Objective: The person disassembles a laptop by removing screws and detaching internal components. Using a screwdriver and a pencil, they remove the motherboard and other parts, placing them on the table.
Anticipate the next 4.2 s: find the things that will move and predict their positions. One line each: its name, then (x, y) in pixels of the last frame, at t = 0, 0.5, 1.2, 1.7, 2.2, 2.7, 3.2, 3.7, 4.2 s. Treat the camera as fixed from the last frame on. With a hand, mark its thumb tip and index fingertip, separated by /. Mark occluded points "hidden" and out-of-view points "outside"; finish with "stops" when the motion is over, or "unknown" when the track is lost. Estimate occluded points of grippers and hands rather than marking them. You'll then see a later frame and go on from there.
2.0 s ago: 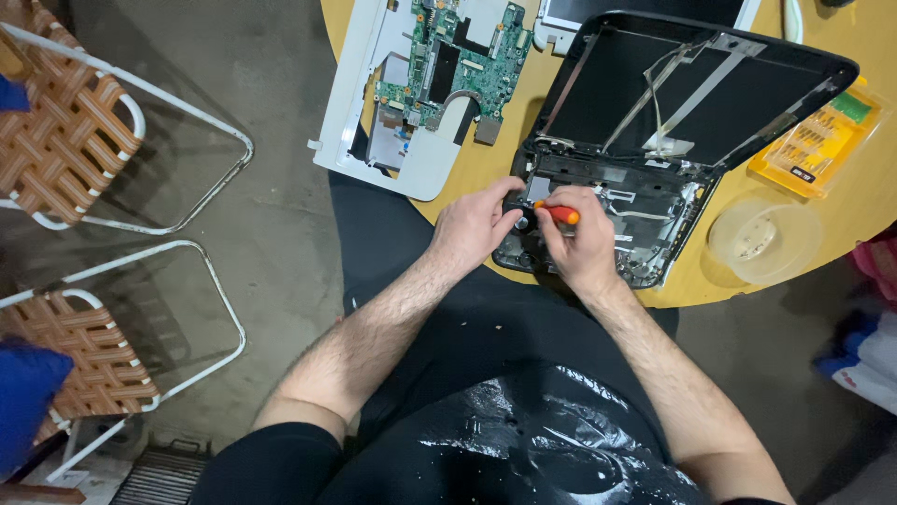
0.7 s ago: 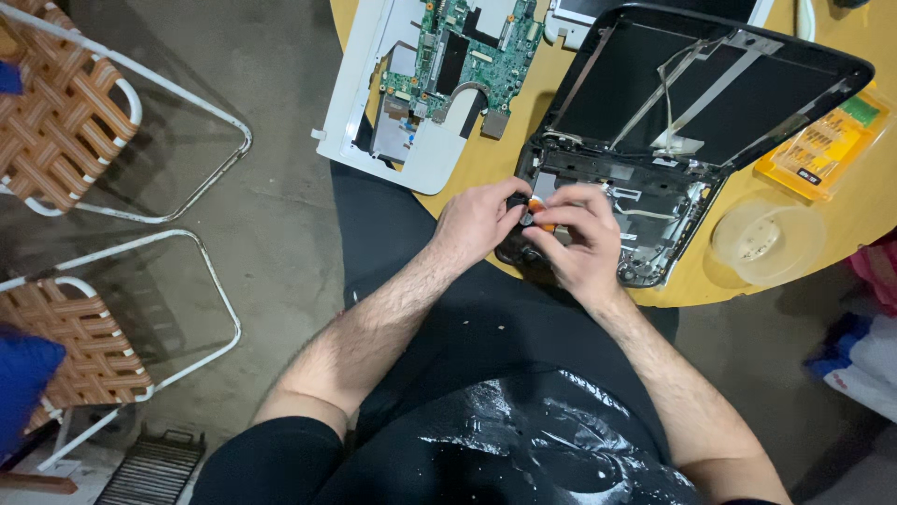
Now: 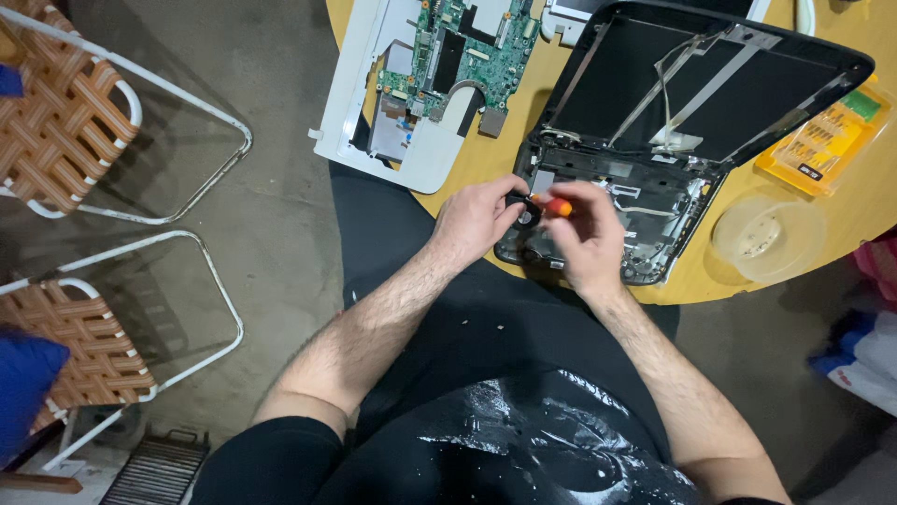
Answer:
orange-red screwdriver: (552, 205) (555, 211) (551, 212) (550, 206) (555, 210) (555, 213) (579, 209) (537, 192) (525, 182)
left hand: (518, 212)/(528, 195) (521, 209)/(524, 196) (524, 208)/(522, 198) (524, 206)/(523, 199) (521, 206)/(520, 198) (522, 208)/(521, 197) (524, 208)/(529, 186) (519, 210)/(510, 188) (522, 211)/(511, 187)
right hand: (551, 212)/(556, 188) (541, 215)/(551, 199) (539, 221)/(554, 198) (550, 213)/(551, 191) (559, 219)/(548, 183) (556, 221)/(546, 191) (585, 219)/(569, 195) (521, 199)/(539, 206) (526, 198)/(540, 202)

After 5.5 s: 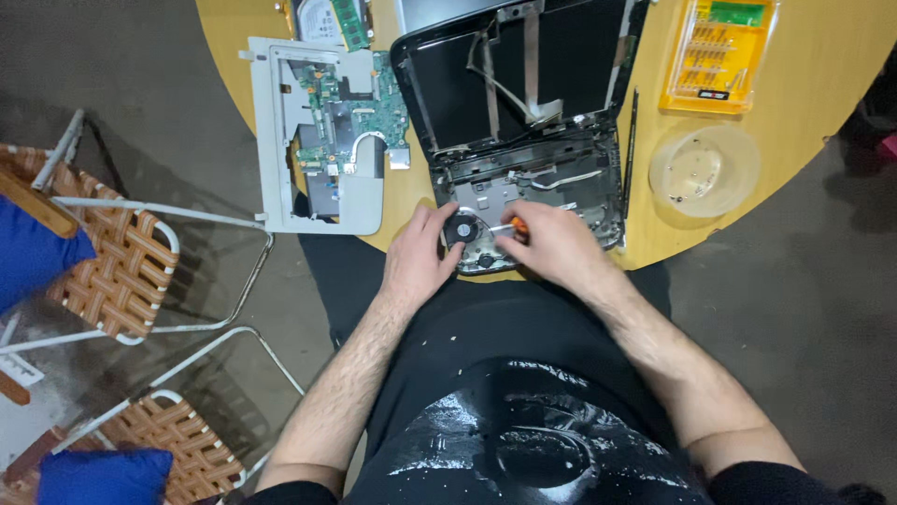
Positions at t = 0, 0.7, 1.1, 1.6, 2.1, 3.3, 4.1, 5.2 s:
orange-red screwdriver: (516, 224) (523, 225) (538, 231) (558, 207) (529, 206) (498, 214) (516, 200) (521, 196)
left hand: (460, 247)/(455, 206) (463, 245)/(460, 211) (455, 234)/(453, 220) (497, 246)/(499, 212) (504, 244)/(500, 207) stops
right hand: (503, 243)/(502, 221) (507, 235)/(506, 226) (522, 241)/(522, 221) (546, 202)/(549, 191) (515, 211)/(522, 197) (492, 223)/(489, 215) (524, 207)/(520, 200) (532, 201)/(522, 165)

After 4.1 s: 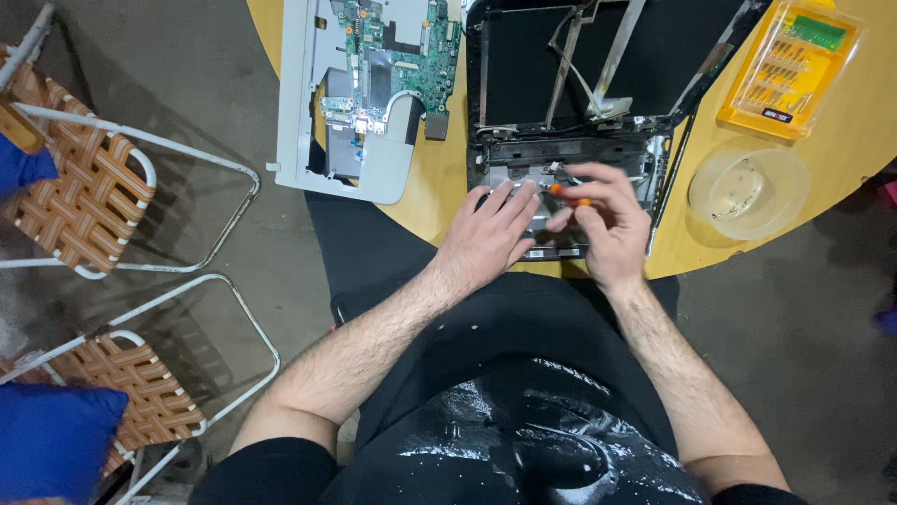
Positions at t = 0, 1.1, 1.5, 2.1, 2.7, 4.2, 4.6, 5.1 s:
orange-red screwdriver: (566, 195) (572, 192) (573, 194) (576, 188) (616, 201) (758, 222) (627, 229) (551, 224)
left hand: (533, 240)/(536, 198) (531, 241)/(536, 199) (530, 241)/(535, 199) (534, 241)/(535, 200) (557, 197)/(551, 178) (528, 243)/(516, 252) (498, 241)/(491, 193) (492, 231)/(486, 188)
right hand: (574, 204)/(570, 196) (586, 199)/(578, 157) (566, 199)/(588, 161) (581, 196)/(575, 162) (630, 195)/(623, 186) (740, 209)/(746, 226) (616, 239)/(621, 217) (555, 234)/(557, 217)

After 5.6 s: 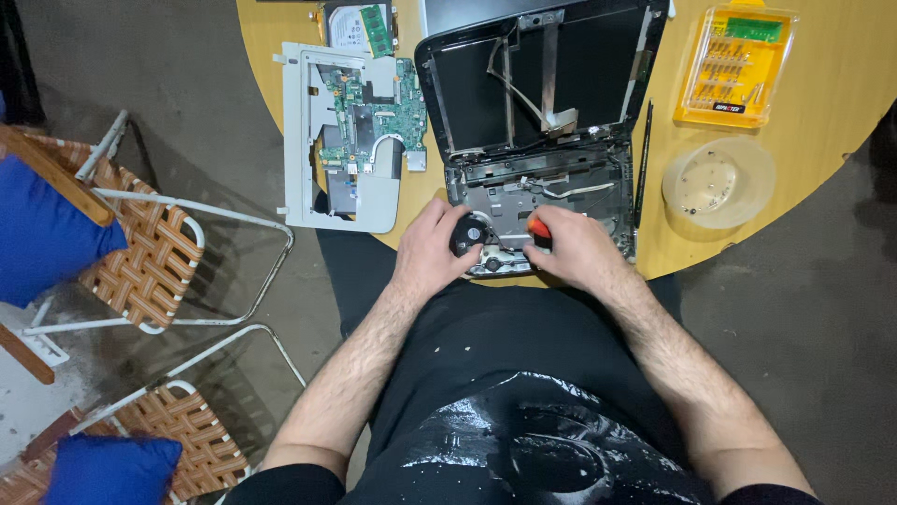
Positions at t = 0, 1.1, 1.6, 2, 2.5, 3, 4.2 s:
orange-red screwdriver: (537, 227) (559, 278) (555, 247) (537, 239) (511, 235) (506, 227) (579, 222)
cooling fan with metal plate: (475, 233) (489, 248) (476, 247) (449, 241) (378, 189) (221, 54) (268, 40)
left hand: (478, 248)/(469, 209) (461, 248)/(458, 211) (457, 265)/(459, 265) (428, 259)/(431, 250) (346, 198)/(349, 186) (186, 66)/(190, 63) (387, 196)/(378, 187)
right hand: (531, 251)/(535, 232) (546, 277)/(538, 260) (520, 243)/(517, 227) (506, 252)/(499, 230) (484, 246)/(485, 245) (481, 236)/(482, 237) (564, 225)/(559, 226)

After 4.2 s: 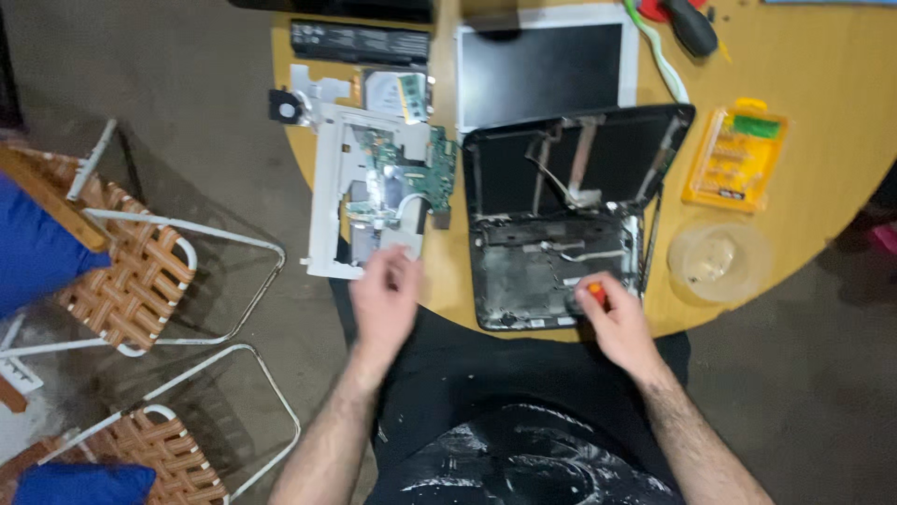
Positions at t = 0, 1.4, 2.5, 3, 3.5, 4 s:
orange-red screwdriver: (594, 292) (634, 301) (639, 317) (628, 313) (662, 299) (632, 327)
open black laptop chassis: (556, 215) (546, 218) (546, 238) stops
left hand: (418, 262)/(409, 254) (468, 293)/(459, 283) (464, 308)/(452, 278) (527, 321)/(525, 305) (529, 301)/(532, 297) (552, 325)/(555, 317)
right hand: (580, 294)/(575, 294) (616, 316)/(633, 308) (618, 316)/(621, 315) (612, 314)/(620, 309) (660, 306)/(658, 279) (615, 327)/(614, 309)

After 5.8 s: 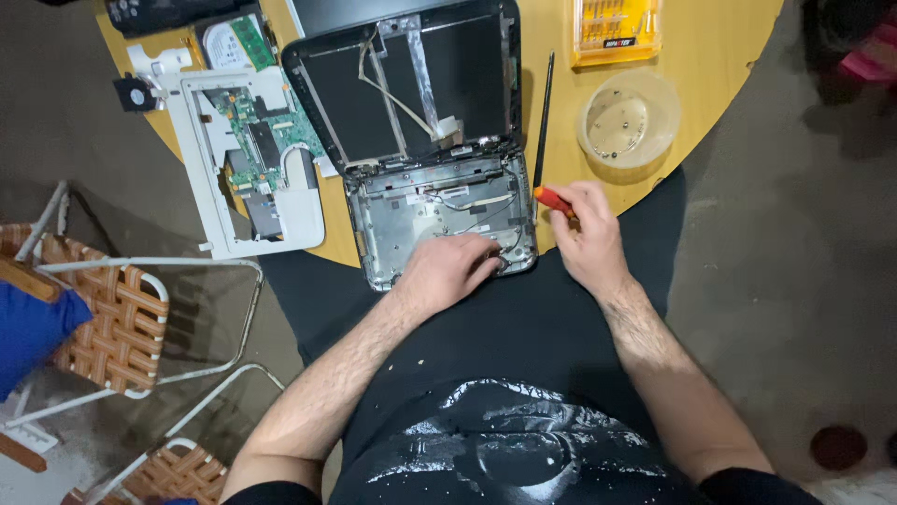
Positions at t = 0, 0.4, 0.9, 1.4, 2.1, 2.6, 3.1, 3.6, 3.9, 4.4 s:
orange-red screwdriver: (552, 201) (505, 249) (539, 242) (518, 224) (542, 191) (581, 138) stops
open black laptop chassis: (433, 161) (433, 161) (433, 161) (433, 161) (433, 161) (433, 161) (433, 158) (436, 151) (443, 163) (452, 182)
long thin black pencil: (542, 130) (542, 130) (542, 130) (542, 130) (542, 130) (542, 130) (548, 133) (573, 118) (593, 132) (590, 156)
round clear plastic tub: (628, 123) (628, 123) (634, 116) (667, 96) stops
left hand: (495, 261)/(497, 249) (505, 251)/(513, 240) (531, 252)/(532, 251) (518, 237)/(519, 229) (514, 222)/(510, 211) (409, 236)/(402, 250) (371, 246)/(348, 240) (361, 217)/(346, 195) (360, 239)/(345, 207) (395, 246)/(362, 217)
right hand: (556, 208)/(547, 187) (512, 257)/(517, 242) (608, 172)/(618, 153) (639, 148)/(655, 137) (547, 211)/(554, 196) (552, 178)/(560, 175) (552, 181)/(565, 185) (531, 188)/(556, 189) (549, 202)/(574, 206) (552, 219)/(582, 232)

